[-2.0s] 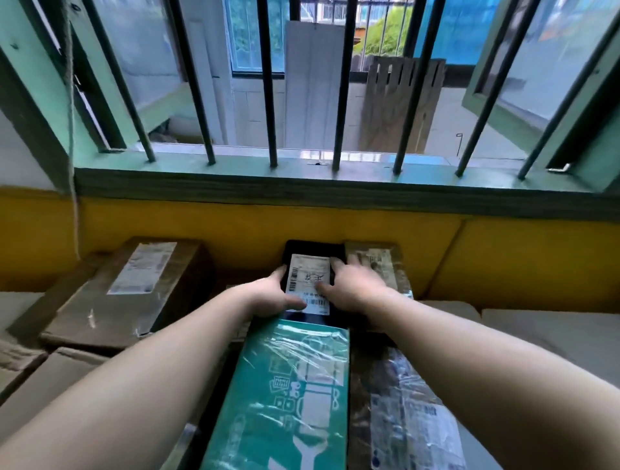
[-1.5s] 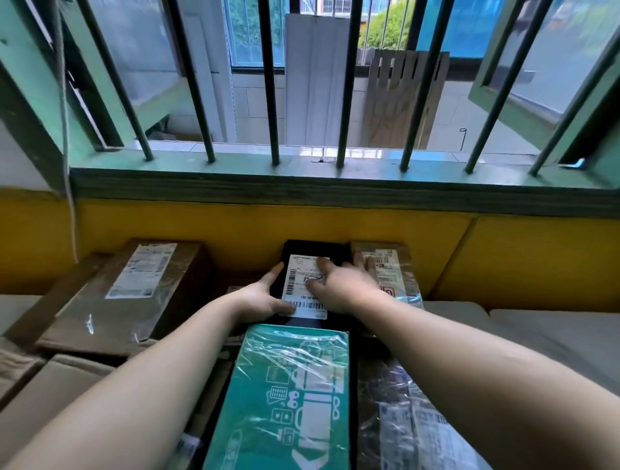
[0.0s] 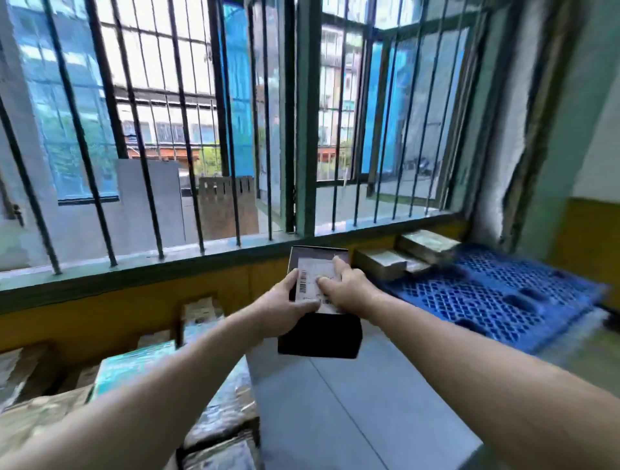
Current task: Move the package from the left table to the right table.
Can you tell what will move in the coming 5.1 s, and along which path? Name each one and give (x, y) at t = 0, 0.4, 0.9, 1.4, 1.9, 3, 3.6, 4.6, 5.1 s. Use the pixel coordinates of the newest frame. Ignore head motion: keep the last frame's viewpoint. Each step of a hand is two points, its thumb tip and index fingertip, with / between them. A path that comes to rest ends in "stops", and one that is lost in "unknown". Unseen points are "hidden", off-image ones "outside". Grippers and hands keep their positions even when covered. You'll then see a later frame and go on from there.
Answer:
black box with white label: (320, 302) (594, 345) outside outside (604, 266) (453, 248) stops
left hand: (319, 302)/(302, 268) (606, 339)/(558, 300) outside outside (603, 264)/(576, 251) (463, 256)/(444, 239) (456, 243)/(435, 233) (448, 338)/(409, 329) (334, 352)/(290, 342)
right hand: (317, 273)/(336, 253) (580, 314)/(593, 297) outside outside (593, 260)/(586, 258) (447, 247)/(441, 244) (445, 229)/(437, 226) (418, 316)/(384, 300) (300, 330)/(278, 313)

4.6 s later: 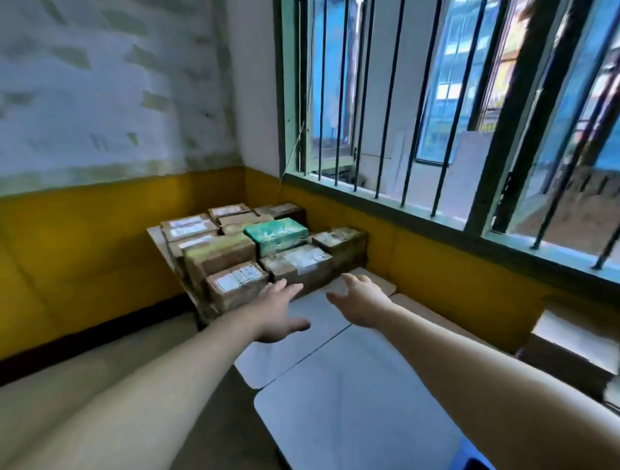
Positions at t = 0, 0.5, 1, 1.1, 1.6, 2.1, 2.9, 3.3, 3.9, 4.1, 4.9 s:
tape-wrapped brown box with printed characters: (339, 246) (339, 246) (339, 246) (339, 246) (339, 246) (343, 246) (338, 208) (320, 216) (405, 383) outside hidden
left hand: (310, 320)/(300, 280) (277, 254)/(275, 233) (264, 227)/(271, 213) (271, 225)/(278, 212) (312, 230)/(319, 221) (333, 241)/(341, 229) (331, 205)/(340, 190) (310, 212)/(327, 195) (373, 365)/(450, 329) outside unknown
right hand: (323, 289)/(342, 269) (292, 239)/(309, 232) (288, 221)/(308, 220) (292, 220)/(311, 219) (329, 229)/(348, 231) (341, 236)/(364, 235) (339, 201)/(365, 190) (324, 205)/(356, 193) (420, 353)/(569, 414) unknown

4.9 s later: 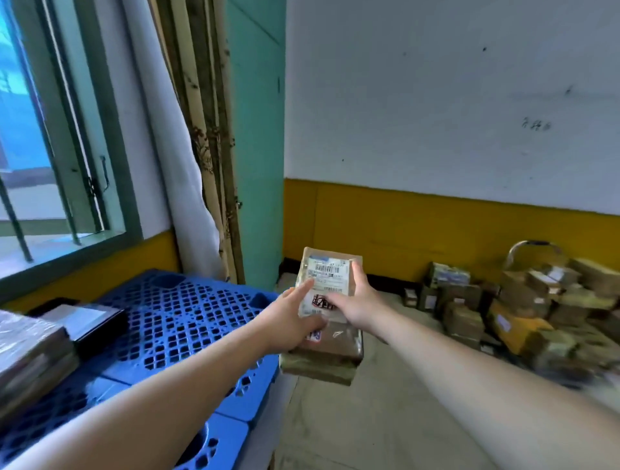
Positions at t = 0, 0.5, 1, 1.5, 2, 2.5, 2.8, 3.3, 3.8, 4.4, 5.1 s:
tape-wrapped brown box with printed characters: (325, 312) (284, 270) (196, 292) (152, 293) (119, 286) stops
left hand: (323, 316)/(309, 273) (286, 268)/(269, 244) (207, 286)/(176, 276) (164, 292)/(130, 279) (130, 297)/(97, 272) (104, 295)/(62, 280) outside unknown
right hand: (318, 288)/(354, 254) (281, 254)/(298, 230) (192, 282)/(196, 256) (144, 284)/(141, 267) (106, 276)/(101, 263) (84, 274)/(73, 263) outside unknown

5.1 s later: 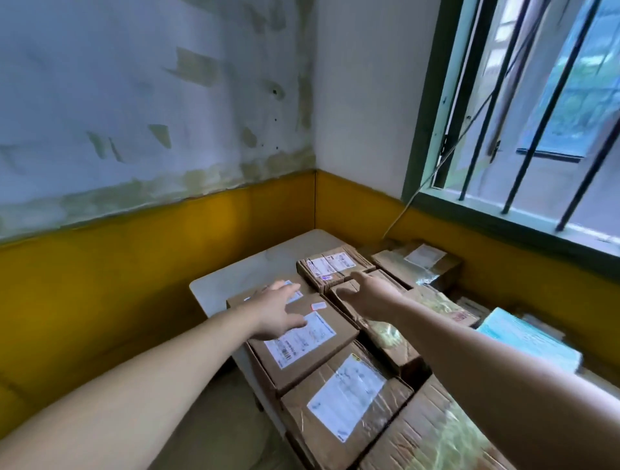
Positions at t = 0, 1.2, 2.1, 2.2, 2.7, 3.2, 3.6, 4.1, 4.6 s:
worn cardboard box with label and sticker: (333, 266) (335, 270) (318, 216) (324, 221) outside hidden hidden hidden hidden
left hand: (308, 316)/(299, 279) (325, 269)/(329, 250) (303, 218)/(312, 189) (308, 223)/(320, 192) outside/(527, 382) unknown
right hand: (335, 286)/(351, 271) (342, 268)/(363, 264) (324, 215)/(357, 199) (332, 217)/(367, 200) outside unknown

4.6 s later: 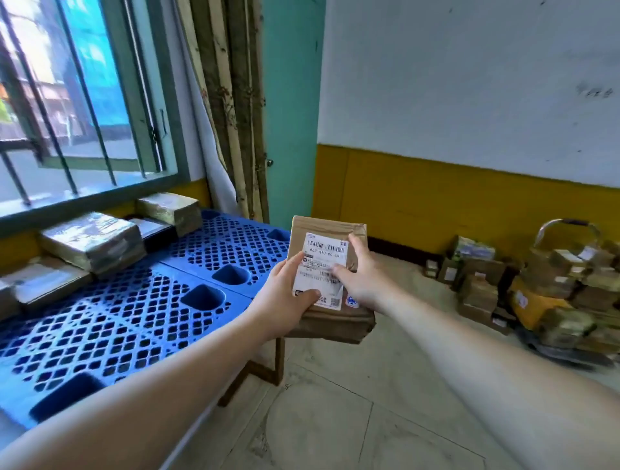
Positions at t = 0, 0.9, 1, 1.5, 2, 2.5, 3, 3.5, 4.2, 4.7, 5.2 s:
worn cardboard box with label and sticker: (327, 278) (68, 285) (49, 295) (12, 326) (0, 324) outside outside outside outside stops
left hand: (319, 287)/(303, 244) (69, 293)/(24, 282) (54, 300)/outside outside outside outside outside outside outside unknown
right hand: (328, 262)/(349, 229) (64, 272)/(70, 246) (42, 284)/(45, 258) outside/(1, 288) outside outside outside outside outside unknown

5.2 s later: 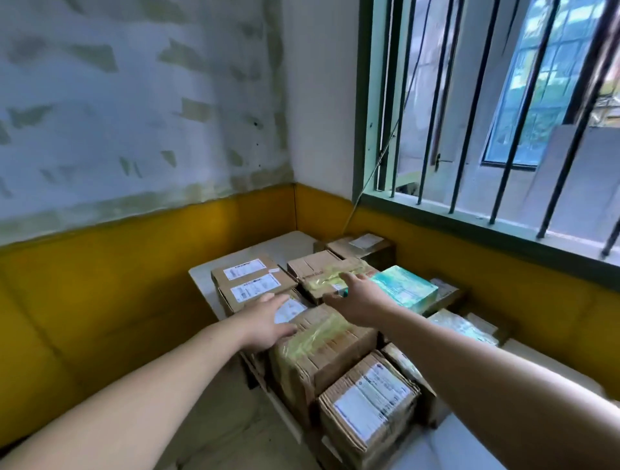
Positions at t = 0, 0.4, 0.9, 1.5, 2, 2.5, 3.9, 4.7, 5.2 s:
plain brown cardboard box: (314, 264) (314, 264) (314, 264) (314, 264) (315, 268) (314, 264) (283, 305) hidden hidden
left hand: (297, 326)/(287, 291) (275, 279)/(271, 257) (262, 256)/(265, 242) (292, 261)/(299, 250) (305, 268)/(314, 258) (304, 263)/(315, 252) (270, 304)/(297, 271) unknown
right hand: (321, 293)/(338, 270) (295, 259)/(314, 246) (285, 249)/(308, 245) (308, 255)/(329, 255) (315, 261)/(334, 263) (316, 257)/(339, 256) (285, 304)/(315, 309) unknown

